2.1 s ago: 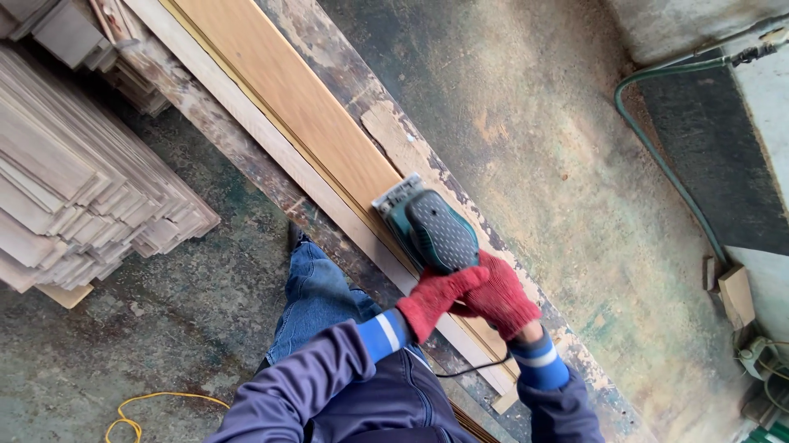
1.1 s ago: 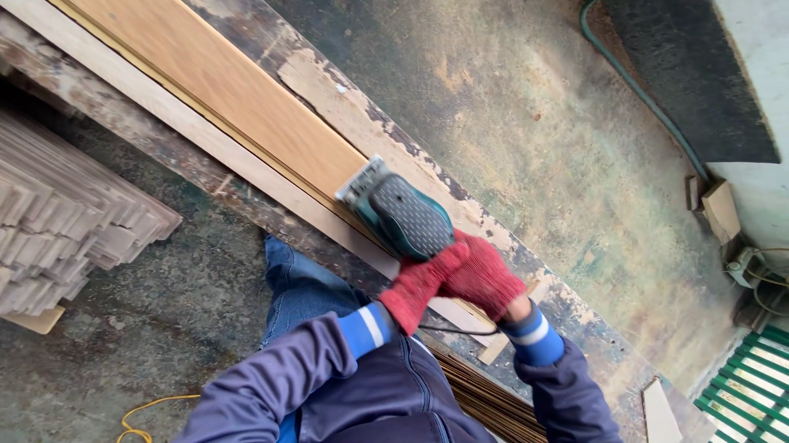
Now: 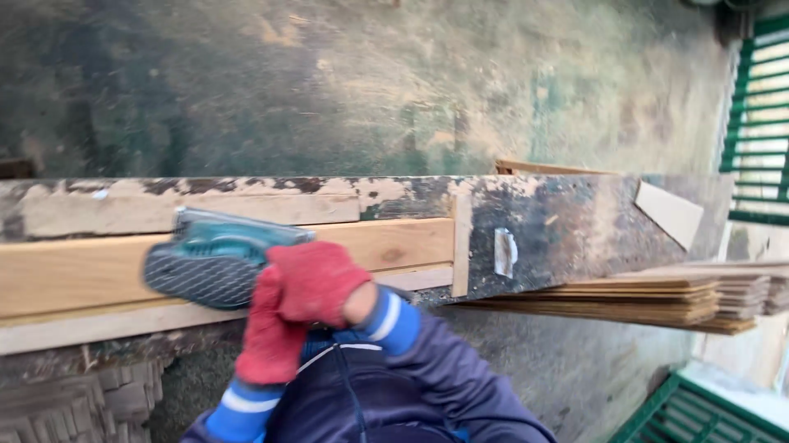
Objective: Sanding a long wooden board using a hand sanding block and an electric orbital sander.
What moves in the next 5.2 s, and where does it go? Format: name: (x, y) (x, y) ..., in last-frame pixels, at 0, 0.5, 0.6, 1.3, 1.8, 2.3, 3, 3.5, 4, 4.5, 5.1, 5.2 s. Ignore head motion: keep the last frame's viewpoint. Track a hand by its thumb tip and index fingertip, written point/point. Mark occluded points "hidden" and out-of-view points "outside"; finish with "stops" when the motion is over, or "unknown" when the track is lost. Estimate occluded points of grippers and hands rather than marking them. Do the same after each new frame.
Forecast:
teal electric orbital sander: (222, 263) (317, 237) (357, 230) (436, 220) (375, 227) (443, 223) (427, 239) (447, 225) (318, 237) (114, 261) (354, 254) (388, 250)
left hand: (279, 278)/(299, 261) (367, 267)/(373, 252) (416, 254)/(420, 240) (500, 214)/(490, 213) (444, 239)/(444, 227) (515, 244)/(507, 234) (505, 240)/(497, 233) (515, 244)/(511, 238) (397, 237)/(388, 230) (179, 281)/(202, 259) (397, 283)/(403, 273) (437, 285)/(442, 272)
right hand: (289, 293)/(288, 275) (371, 269)/(372, 256) (410, 256)/(408, 249) (489, 237)/(474, 238) (436, 240)/(426, 236) (498, 271)/(484, 243) (487, 254)/(480, 251) (501, 261)/(495, 243) (374, 292)/(364, 252) (196, 306)/(198, 284) (412, 279)/(408, 264) (447, 281)/(440, 262)

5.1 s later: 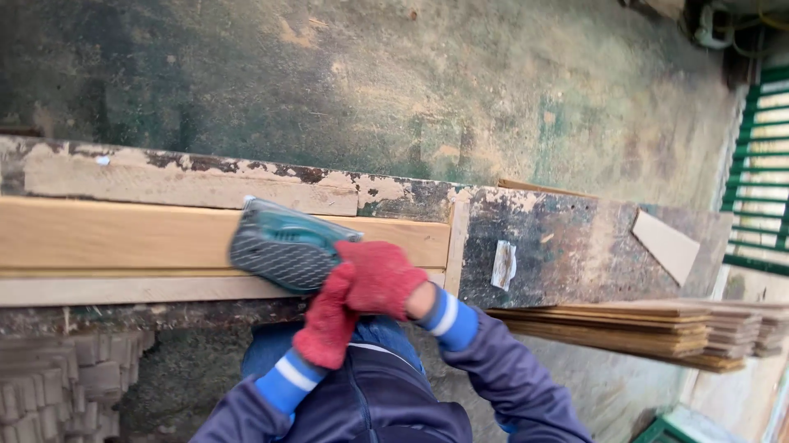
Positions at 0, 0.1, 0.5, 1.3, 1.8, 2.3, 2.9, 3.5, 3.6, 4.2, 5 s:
teal electric orbital sander: (292, 250) (332, 248) (421, 245) (373, 223) (402, 213) (249, 240) (49, 259) outside outside outside outside
left hand: (341, 283)/(350, 272) (386, 286)/(395, 273) (488, 276)/(488, 268) (450, 223)/(449, 228) (469, 233)/(473, 225) (324, 246)/(332, 232) (104, 277)/(157, 256) outside/(5, 223) outside outside (41, 238)/(91, 228)
right hand: (347, 281)/(346, 264) (387, 284)/(383, 264) (475, 296)/(465, 267) (433, 265)/(418, 235) (466, 256)/(454, 226) (312, 277)/(308, 257) (110, 286)/(128, 279) outside outside outside outside

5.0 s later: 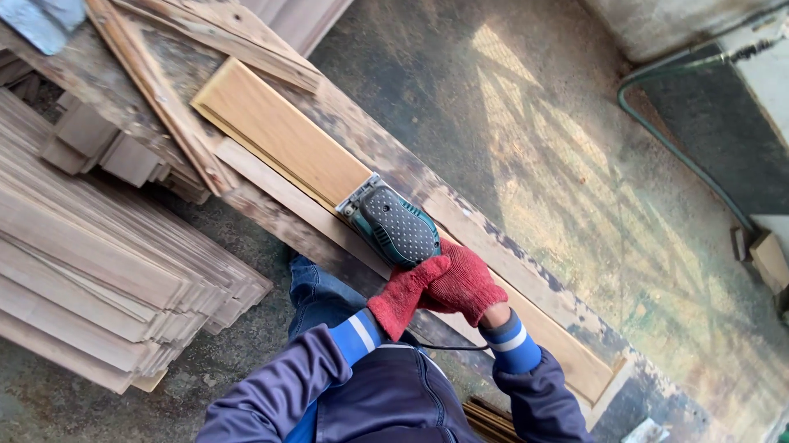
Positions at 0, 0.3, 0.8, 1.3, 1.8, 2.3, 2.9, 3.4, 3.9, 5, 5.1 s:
teal electric orbital sander: (392, 223) (451, 264) (471, 282) (361, 235) (451, 308) (591, 359) (707, 407) (707, 407) (702, 384) stops
folded blue-white sandpaper piece: (645, 433) (645, 433) (645, 433) (645, 433) (645, 433) (645, 433) (645, 433) (645, 433) (645, 433) (620, 315) (609, 309)
left hand: (444, 257)/(433, 253) (516, 310)/(507, 309) (541, 343)/(529, 340) (449, 284)/(461, 288) (563, 377)/(561, 369) outside/(713, 440) outside (580, 373)/(573, 364) (556, 350)/(548, 328) (466, 247)/(460, 210) (466, 248)/(463, 212)
right hand: (423, 263)/(423, 262) (506, 313)/(491, 308) (525, 330)/(510, 329) (443, 302)/(446, 294) (553, 389)/(553, 377) (690, 441)/(682, 434) outside outside (730, 431)/(773, 438) (625, 315)/(630, 313) (625, 312)/(632, 310)

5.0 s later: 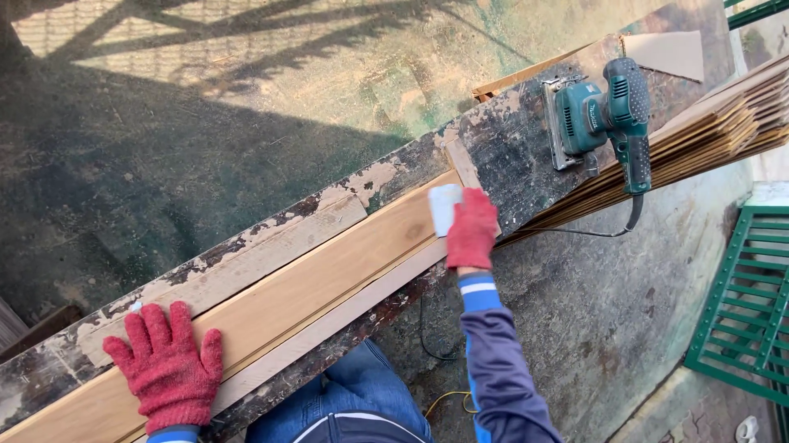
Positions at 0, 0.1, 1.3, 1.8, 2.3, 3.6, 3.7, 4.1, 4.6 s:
folded blue-white sandpaper piece: (445, 207) (425, 220) (382, 262) (453, 208) (369, 265) (395, 262) (445, 215) (448, 219) (338, 287)
right hand: (446, 207)/(454, 194) (436, 215)/(444, 200) (400, 265)/(386, 248) (447, 224)/(447, 205) (390, 258)/(388, 237) (410, 267)/(402, 245) (442, 236)/(442, 217) (442, 240)/(442, 219) (363, 283)/(360, 256)

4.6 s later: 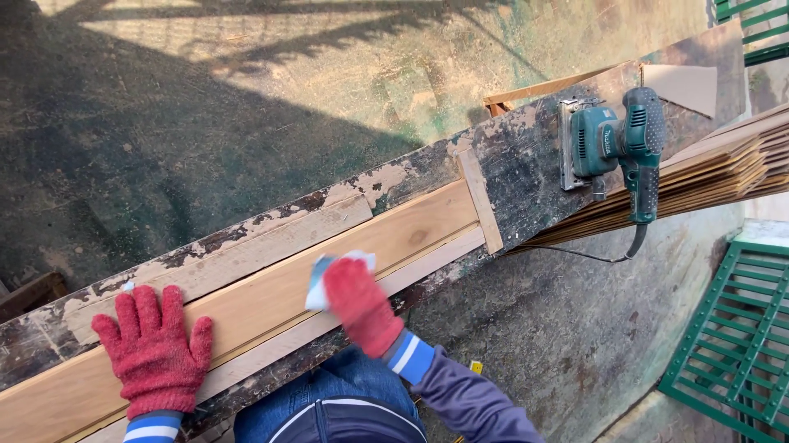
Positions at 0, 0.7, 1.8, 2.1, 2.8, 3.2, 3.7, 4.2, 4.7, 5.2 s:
folded blue-white sandpaper piece: (327, 278) (422, 205) (448, 195) (353, 271) (410, 251) (444, 219) (451, 213) (447, 215) (381, 257) (450, 201)
right hand: (353, 277)/(352, 250) (424, 228)/(424, 203) (442, 213)/(447, 194) (364, 282)/(356, 258) (424, 260)/(418, 239) (442, 240)/(443, 220) (450, 229)/(448, 211) (439, 232)/(445, 216) (392, 264)/(382, 247) (444, 221)/(441, 199)

